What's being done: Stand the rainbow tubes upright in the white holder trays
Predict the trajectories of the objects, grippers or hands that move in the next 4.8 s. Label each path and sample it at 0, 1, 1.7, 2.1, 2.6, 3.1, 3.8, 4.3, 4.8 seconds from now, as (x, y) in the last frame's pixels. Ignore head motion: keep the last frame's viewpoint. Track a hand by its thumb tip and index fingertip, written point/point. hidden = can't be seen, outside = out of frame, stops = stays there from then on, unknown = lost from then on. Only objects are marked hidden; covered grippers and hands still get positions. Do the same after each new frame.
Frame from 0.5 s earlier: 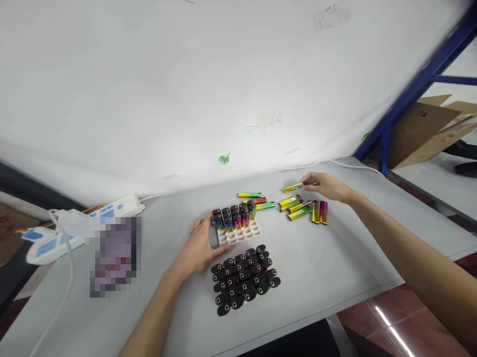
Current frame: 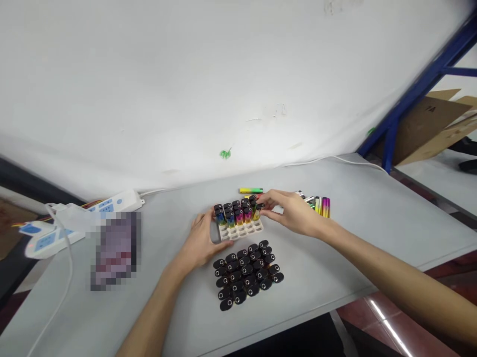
yellow-green rainbow tube: (251, 190) (251, 190) (251, 189) (219, 219) (222, 224) (222, 221) hidden hidden hidden
green-yellow rainbow tube: (268, 202) (268, 202) (268, 202) (269, 202) (270, 203) (272, 203) (223, 228) stops
right hand: (262, 213)/(257, 206) (260, 214)/(260, 214) (261, 185)/(264, 184) (222, 214)/(219, 213) (216, 223)/(213, 220) (272, 205)/(272, 199) (221, 230)/(218, 223) (223, 230)/(227, 227) (220, 231)/(226, 233)

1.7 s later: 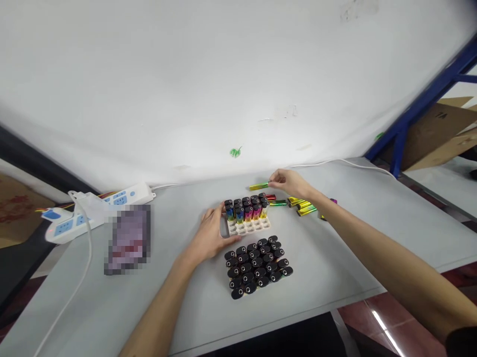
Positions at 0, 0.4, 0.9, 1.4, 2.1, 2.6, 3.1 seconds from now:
yellow-green rainbow tube: (259, 186) (231, 212) (231, 218) (231, 216) hidden hidden hidden
green-yellow rainbow tube: (278, 203) (278, 203) (279, 202) (279, 201) (234, 221) stops
right hand: (269, 183)/(272, 183) (235, 207)/(232, 206) (227, 216)/(224, 214) (279, 204)/(279, 198) (231, 224)/(229, 216) (234, 224)/(238, 220) (230, 224)/(236, 226)

